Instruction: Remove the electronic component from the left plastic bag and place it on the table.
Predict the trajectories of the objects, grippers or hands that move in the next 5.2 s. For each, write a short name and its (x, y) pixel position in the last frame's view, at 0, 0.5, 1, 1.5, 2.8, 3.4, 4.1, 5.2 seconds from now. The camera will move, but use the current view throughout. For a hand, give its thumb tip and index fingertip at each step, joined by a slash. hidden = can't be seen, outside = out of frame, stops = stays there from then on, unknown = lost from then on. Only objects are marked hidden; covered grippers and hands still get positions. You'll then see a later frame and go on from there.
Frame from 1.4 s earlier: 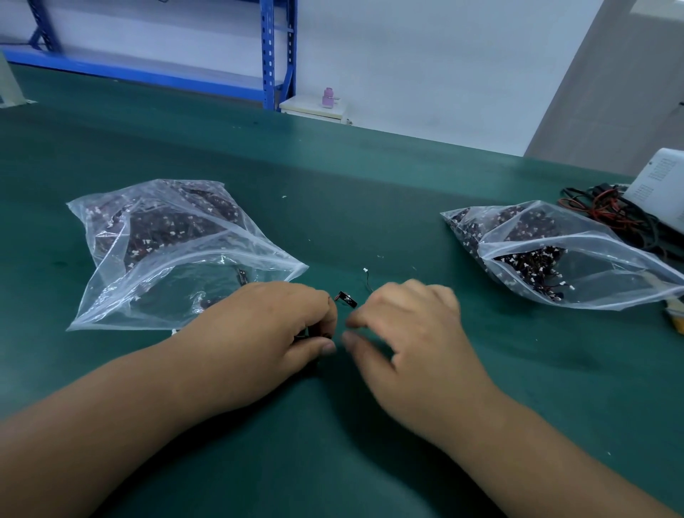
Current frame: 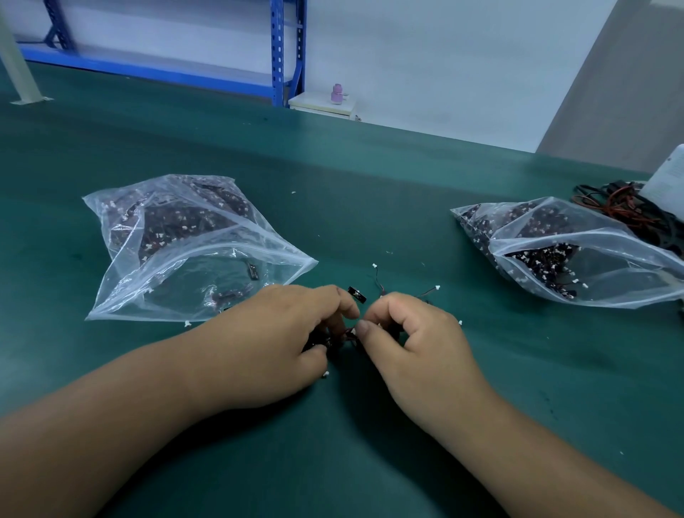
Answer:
left hand: (327, 347)/(365, 318) (324, 335)/(345, 334) (344, 322)/(335, 334) (336, 314)/(334, 323) (334, 318)/(323, 335) (335, 316)/(335, 325) (333, 316)/(334, 323) (338, 344)/(330, 343)
right hand: (361, 325)/(366, 334) (378, 309)/(377, 320) (364, 319)/(354, 302) (379, 331)/(361, 311) (403, 291)/(396, 291) (385, 300)/(397, 317) (401, 287)/(393, 269) (401, 283)/(405, 304)

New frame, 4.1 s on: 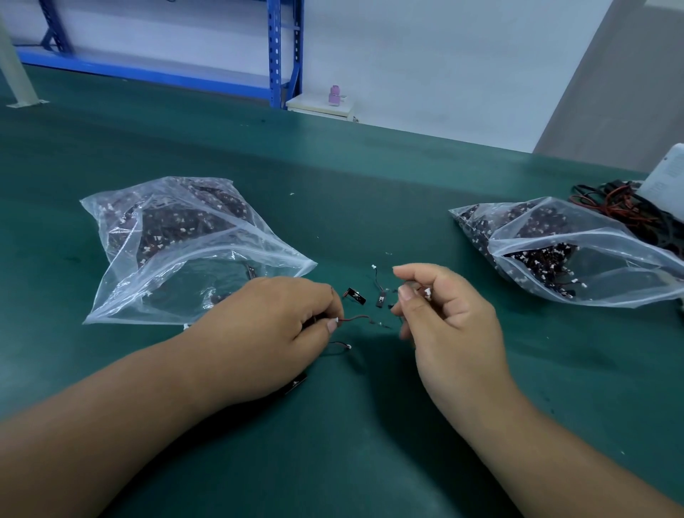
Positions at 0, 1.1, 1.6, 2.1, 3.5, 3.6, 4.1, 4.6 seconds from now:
black component with wire and white plug: hidden (408, 272) (373, 326) stops
black component with wire and white plug: hidden hidden hidden hidden (331, 324) (334, 325) (350, 330) (345, 319)
left hand: (333, 318)/(334, 324) (338, 346)/(330, 344) (332, 312)/(322, 314) (328, 313)/(335, 301) (337, 327)/(350, 308) (339, 329)/(352, 310) (344, 337)/(360, 317) (348, 342)/(364, 304)
right hand: (401, 288)/(393, 271) (401, 284)/(405, 305) (417, 287)/(408, 288) (401, 288)/(398, 295) (422, 296)/(417, 301) (428, 288)/(425, 300) (367, 323)/(376, 325) (366, 312)/(382, 326)

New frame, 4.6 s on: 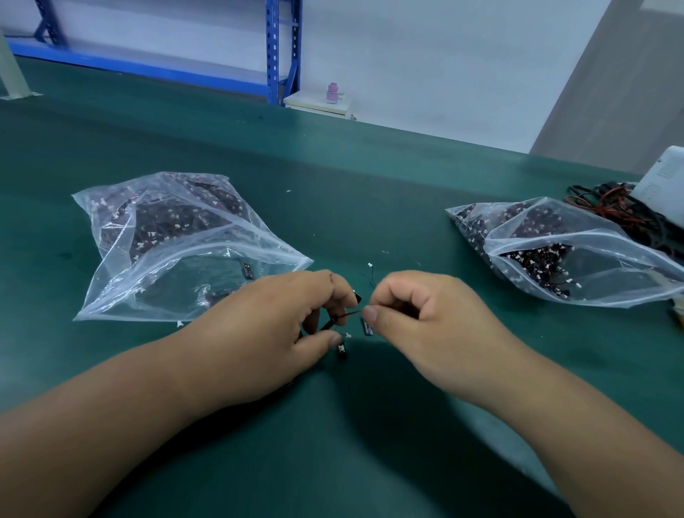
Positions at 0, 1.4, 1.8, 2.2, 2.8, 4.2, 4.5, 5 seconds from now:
black component with wire and white plug: (340, 317) (405, 319) stops
left hand: (343, 340)/(360, 302) (350, 375)/(362, 336) (347, 379)/(368, 329) (347, 374)/(358, 334) (331, 344)/(333, 337) (328, 324)/(321, 329) stops
right hand: (362, 310)/(377, 324) (413, 330)/(429, 335) (416, 302)/(433, 311) (440, 260)/(430, 268) (411, 323)/(428, 309) (450, 243)/(436, 282) (457, 239)/(434, 282) (458, 246)/(410, 263)

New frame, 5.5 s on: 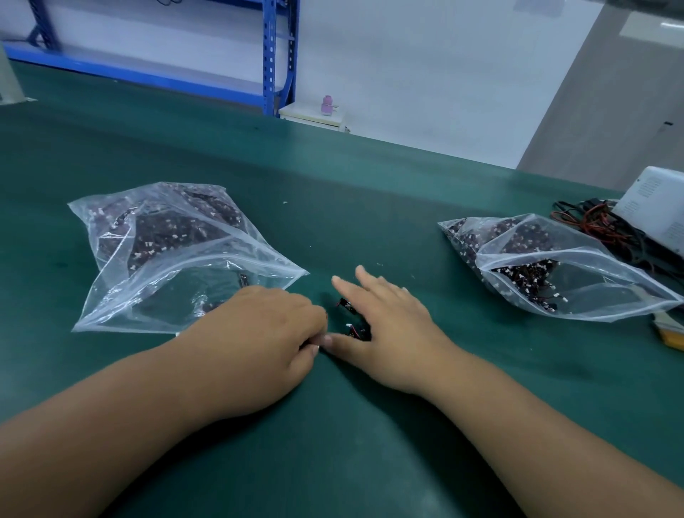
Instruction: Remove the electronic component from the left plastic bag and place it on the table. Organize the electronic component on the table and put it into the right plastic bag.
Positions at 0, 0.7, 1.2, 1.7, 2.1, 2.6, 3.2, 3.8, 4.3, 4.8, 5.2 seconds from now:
small bunch of black wired components: (356, 323) (416, 319) (536, 318) (592, 271) (578, 265) hidden hidden hidden hidden hidden hidden
large bunch of black wired components: hidden hidden hidden hidden hidden hidden (320, 350) (284, 362) (310, 362) (309, 360) (314, 355)
left hand: (322, 336)/(313, 339) (319, 341)/(310, 349) (318, 347)/(309, 350) (318, 346)/(311, 351) (319, 345)/(309, 353) (320, 344)/(311, 351) (324, 358)/(355, 336) (300, 384)/(297, 328) (315, 348)/(312, 332) (316, 302)/(331, 295) (312, 314)/(311, 322)
right hand: (320, 337)/(332, 275) (402, 308)/(427, 326) (496, 285)/(527, 305) (573, 262)/(583, 254) (555, 246)/(555, 240) (559, 238)/(554, 250) (353, 343)/(342, 311) (304, 398)/(304, 375) (320, 370)/(321, 357) (293, 394)/(321, 312) (285, 374)/(307, 348)

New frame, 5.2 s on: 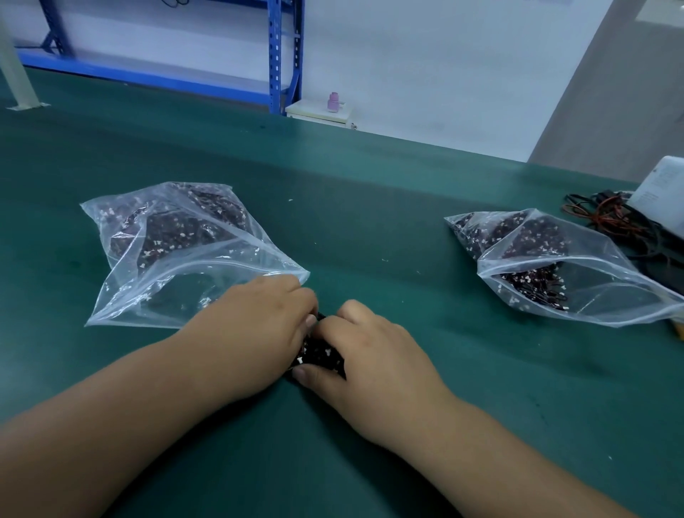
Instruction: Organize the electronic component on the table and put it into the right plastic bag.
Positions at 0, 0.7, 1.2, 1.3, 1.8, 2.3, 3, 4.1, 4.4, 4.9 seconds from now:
large bunch of black wired components: (318, 350) (329, 345) (360, 332) (365, 335) (352, 353) (395, 318) (380, 363) (405, 338) (405, 337) (401, 333)
left hand: (316, 310)/(315, 318) (324, 311)/(334, 297) (329, 334)/(352, 307) (327, 339)/(344, 317) (305, 336)/(296, 322) (335, 316)/(342, 312) (350, 333)/(351, 310) (328, 346)/(338, 313) (323, 357)/(314, 342) (331, 337)/(321, 331)
right hand: (289, 369)/(311, 344) (298, 363)/(323, 329) (361, 339)/(375, 335) (356, 340)/(378, 338) (322, 354)/(346, 346) (368, 300)/(387, 324) (341, 316)/(337, 322) (371, 310)/(366, 307) (375, 300)/(369, 305) (380, 289)/(368, 300)

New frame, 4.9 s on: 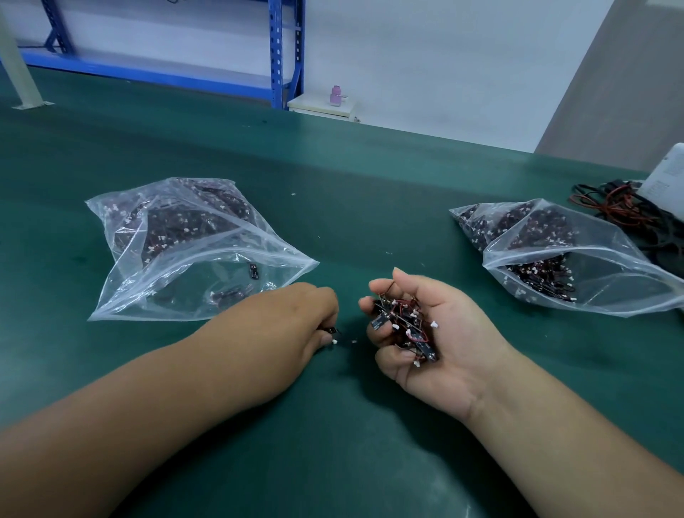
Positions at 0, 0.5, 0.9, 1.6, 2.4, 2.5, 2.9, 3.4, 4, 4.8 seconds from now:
large bunch of black wired components: (405, 325) (391, 342) (406, 332) (414, 334) (414, 321) (407, 321) (421, 318) (393, 297) (316, 328) (305, 321)
black component with wire and white plug: (330, 332) (344, 300) (340, 304) (365, 299) stops
left hand: (335, 329)/(325, 324) (350, 309)/(336, 302) (344, 313)/(342, 299) (336, 338)/(349, 307) (351, 286)/(369, 280) (352, 282)/(374, 277) (374, 347)/(391, 332) (348, 258)/(388, 289) (346, 293)/(377, 285) (321, 268)/(345, 292)
right hand: (384, 280)/(372, 292) (355, 284)/(357, 298) (377, 290)/(391, 297) (383, 304)/(380, 289) (386, 274)/(388, 275) (380, 268)/(383, 272) (397, 271)/(401, 273) (385, 239)/(385, 245) (290, 289)/(297, 281) (443, 306)/(418, 293)

